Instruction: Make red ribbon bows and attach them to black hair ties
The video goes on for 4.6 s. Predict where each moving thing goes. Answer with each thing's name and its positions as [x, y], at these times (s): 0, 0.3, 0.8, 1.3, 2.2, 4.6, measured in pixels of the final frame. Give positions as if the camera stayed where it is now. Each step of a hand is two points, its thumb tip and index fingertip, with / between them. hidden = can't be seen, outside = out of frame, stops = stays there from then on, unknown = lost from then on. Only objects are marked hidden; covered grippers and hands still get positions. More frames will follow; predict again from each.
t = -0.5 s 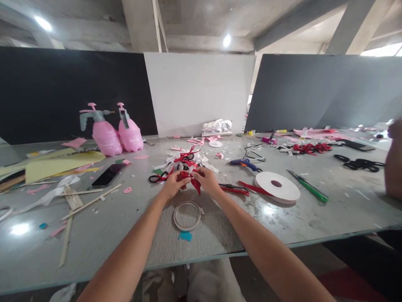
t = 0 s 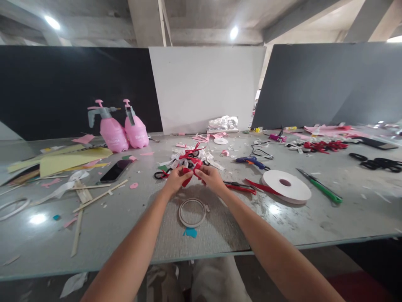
blue hot glue gun: [251, 161] [251, 161] [251, 161] [247, 160] [209, 159] hidden
left hand: [194, 173]/[190, 174] [191, 169]/[188, 174] [191, 170]/[189, 173] [192, 171]/[190, 175] [189, 170]/[188, 173] [186, 167]/[185, 170]
right hand: [196, 170]/[199, 176] [195, 173]/[199, 179] [202, 167]/[202, 169] [247, 162]/[253, 160] [209, 164]/[212, 158] unknown

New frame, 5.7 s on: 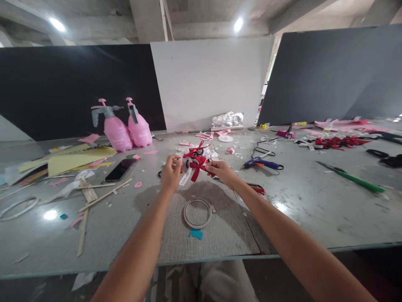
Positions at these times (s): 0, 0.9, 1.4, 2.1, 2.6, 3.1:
red ribbon bow: [199, 165] [197, 182] [198, 182] [196, 184] [197, 180] [196, 181]
black hair tie: [161, 174] [168, 157] [204, 170] [205, 181] [204, 176] [203, 180]
left hand: [180, 161]/[180, 159] [167, 158]/[168, 158] [193, 169]/[192, 170] [191, 183]/[191, 178] [194, 182]/[195, 178] [193, 181]/[195, 177]
right hand: [204, 167]/[206, 172] [203, 173]/[207, 177] [204, 166]/[203, 172] [205, 176]/[205, 177] stops

